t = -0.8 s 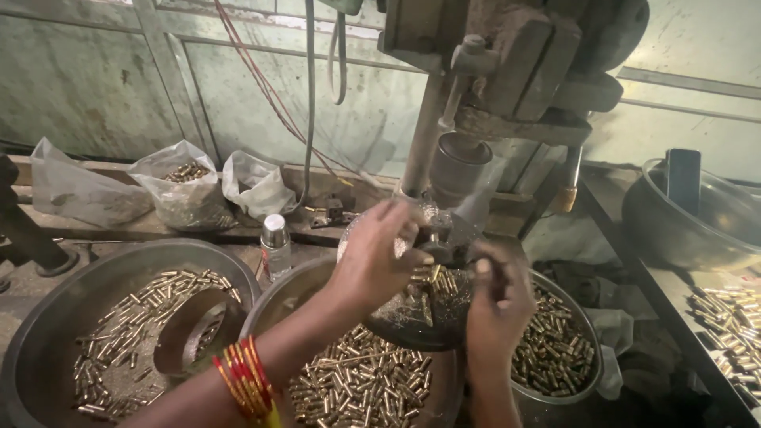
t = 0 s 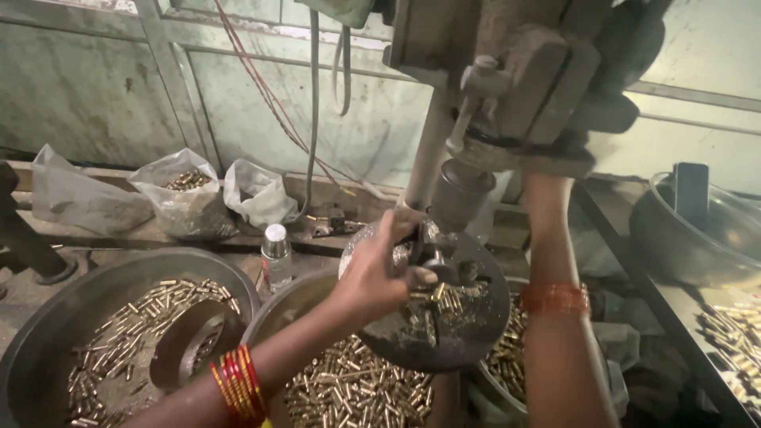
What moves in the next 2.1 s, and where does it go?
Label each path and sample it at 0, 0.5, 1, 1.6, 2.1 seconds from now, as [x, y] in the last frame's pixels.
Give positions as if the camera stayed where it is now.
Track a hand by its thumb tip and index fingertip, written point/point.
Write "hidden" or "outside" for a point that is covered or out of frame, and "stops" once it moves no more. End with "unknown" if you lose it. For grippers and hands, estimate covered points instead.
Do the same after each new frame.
small round metal jig: [428, 254] [437, 270] [440, 274] [406, 266] [435, 273]
left hand: [432, 278]/[419, 223] [435, 276]/[447, 251] [450, 283]/[454, 266] [406, 270]/[409, 249] [430, 277]/[449, 267]
right hand: [532, 141]/[542, 122] [528, 262]/[523, 252] [488, 315]/[481, 313] [527, 296]/[528, 290] [469, 292]/[476, 276]

